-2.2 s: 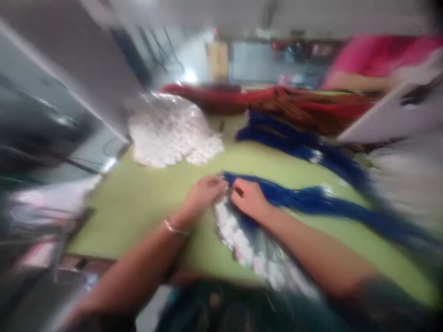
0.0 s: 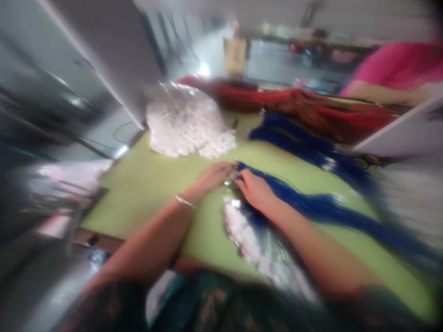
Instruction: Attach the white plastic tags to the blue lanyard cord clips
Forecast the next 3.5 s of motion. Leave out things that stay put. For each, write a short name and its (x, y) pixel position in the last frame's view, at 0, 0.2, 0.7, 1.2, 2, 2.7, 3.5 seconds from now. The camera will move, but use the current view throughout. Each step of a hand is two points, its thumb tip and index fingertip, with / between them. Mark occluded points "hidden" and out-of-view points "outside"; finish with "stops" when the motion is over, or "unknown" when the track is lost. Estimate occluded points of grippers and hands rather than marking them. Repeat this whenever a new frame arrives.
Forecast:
small white plastic tag: hidden hidden hidden (209, 157) (231, 174) (233, 178) (234, 186)
left hand: (232, 166)/(237, 166) (230, 165)/(236, 165) (234, 194)/(231, 196) (211, 160)/(214, 158) (230, 172)/(229, 172) (233, 173)/(232, 180) (237, 177)/(236, 182)
right hand: (237, 181)/(238, 180) (240, 177)/(237, 172) (239, 189)/(237, 185) (235, 191)/(234, 190) (241, 177)/(245, 183) (242, 183)/(243, 186) (241, 187)/(242, 189)

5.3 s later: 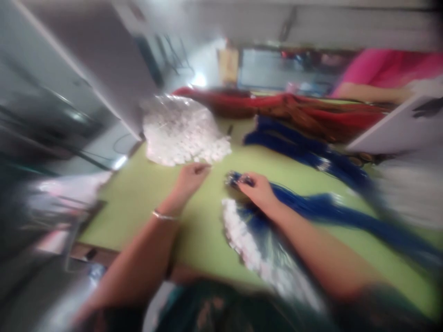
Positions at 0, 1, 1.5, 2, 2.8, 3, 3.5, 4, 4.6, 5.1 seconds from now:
small white plastic tag: (208, 168) (230, 183) (230, 183) (232, 189) (231, 189) (231, 189) (230, 183) (230, 184) (233, 186) hidden
left hand: (210, 171)/(212, 168) (232, 183)/(231, 185) (235, 185)/(233, 185) (238, 198)/(237, 198) unknown

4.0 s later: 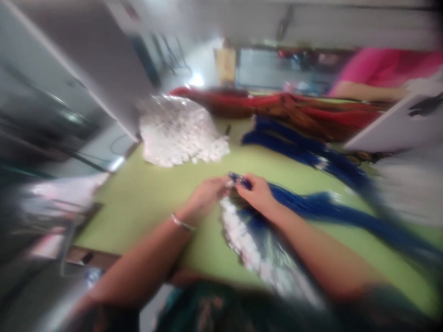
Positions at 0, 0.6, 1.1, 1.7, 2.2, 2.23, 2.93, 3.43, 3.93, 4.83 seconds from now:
fan of cords with white tags: (255, 246) (255, 246) (255, 246) (266, 255) (259, 250) (260, 250) (256, 244) stops
small white plastic tag: hidden hidden hidden hidden hidden hidden (196, 158) (226, 169) (235, 177) (229, 181)
left hand: (230, 180)/(231, 184) (232, 181)/(232, 187) (236, 186)/(236, 189) (252, 220)/(249, 226) (234, 201)/(235, 205) (235, 203)/(236, 208) (199, 162)/(197, 158) (224, 168)/(223, 164) (235, 176)/(235, 176) (237, 182)/(235, 180)
right hand: (238, 185)/(242, 189) (238, 187)/(239, 189) (239, 189)/(236, 192) (239, 175)/(239, 179) (235, 184)/(235, 179) (235, 184)/(235, 180) (231, 182)/(230, 178) (244, 172)/(244, 175) (241, 177)/(243, 181) (237, 186)/(238, 185)

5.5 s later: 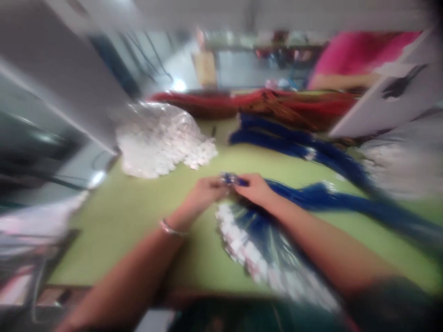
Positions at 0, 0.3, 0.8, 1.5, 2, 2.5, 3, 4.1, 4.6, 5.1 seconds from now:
small white plastic tag: hidden (196, 167) (193, 162) (222, 178) (223, 182) (223, 183) (225, 184) hidden hidden hidden
left hand: (228, 192)/(229, 193) (201, 174)/(205, 171) (201, 168)/(200, 162) (226, 177)/(226, 180) (225, 176)/(222, 186) (226, 177)/(225, 185) (228, 185)/(226, 185) (236, 208)/(236, 213) unknown
right hand: (232, 187)/(232, 188) (231, 184)/(230, 182) (233, 179)/(236, 182) (233, 183)/(232, 184) (233, 187)/(232, 186) (233, 187)/(232, 186) (230, 190)/(230, 188) (233, 175)/(233, 175) (232, 182)/(229, 181) (231, 184)/(227, 183)

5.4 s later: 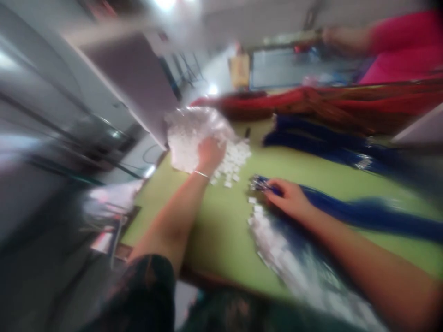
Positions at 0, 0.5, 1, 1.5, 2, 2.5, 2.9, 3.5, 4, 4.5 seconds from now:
bundle of blue cords with metal clips: (329, 205) (333, 209) (341, 209) (342, 210) (339, 209) (337, 208) (338, 208) stops
fan of cords with white tags: (289, 256) (289, 256) (289, 256) (289, 256) (289, 256) (289, 256) (294, 258) (300, 266) stops
small white plastic tag: hidden (243, 180) (252, 179) (262, 185) (260, 184) (257, 184) hidden hidden hidden hidden
small white plastic tag: hidden hidden hidden hidden hidden hidden hidden hidden (237, 183) (251, 187)
left hand: (225, 142)/(222, 142) (242, 179)/(245, 179) (253, 180)/(253, 177) (261, 183)/(260, 184) (262, 188)/(260, 187) (259, 191)/(259, 187) (277, 215)/(278, 218) (244, 194)/(254, 196) (238, 187)/(242, 188) (249, 189)/(251, 184)
right hand: (266, 193)/(264, 190) (266, 186)/(266, 187) (268, 184)/(270, 185) (269, 187)/(273, 190) (269, 191)/(271, 193) (268, 193)/(267, 195) (267, 187)/(268, 190) (270, 194)/(272, 194) stops

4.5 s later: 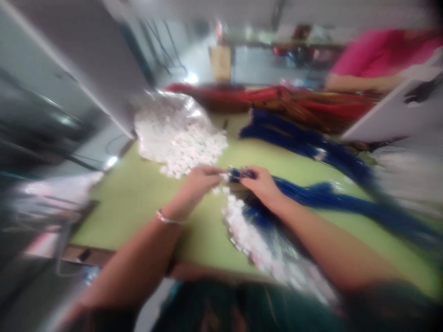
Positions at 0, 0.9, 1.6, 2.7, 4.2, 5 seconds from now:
small white plastic tag: (225, 176) (230, 180) (234, 181) (234, 185) hidden hidden
small white plastic tag: hidden hidden hidden hidden (221, 184) (230, 178)
left hand: (222, 178)/(225, 174) (233, 174)/(235, 171) (235, 175)/(231, 180) (241, 189)/(241, 189) (223, 187)/(223, 187) (232, 183)/(230, 179)

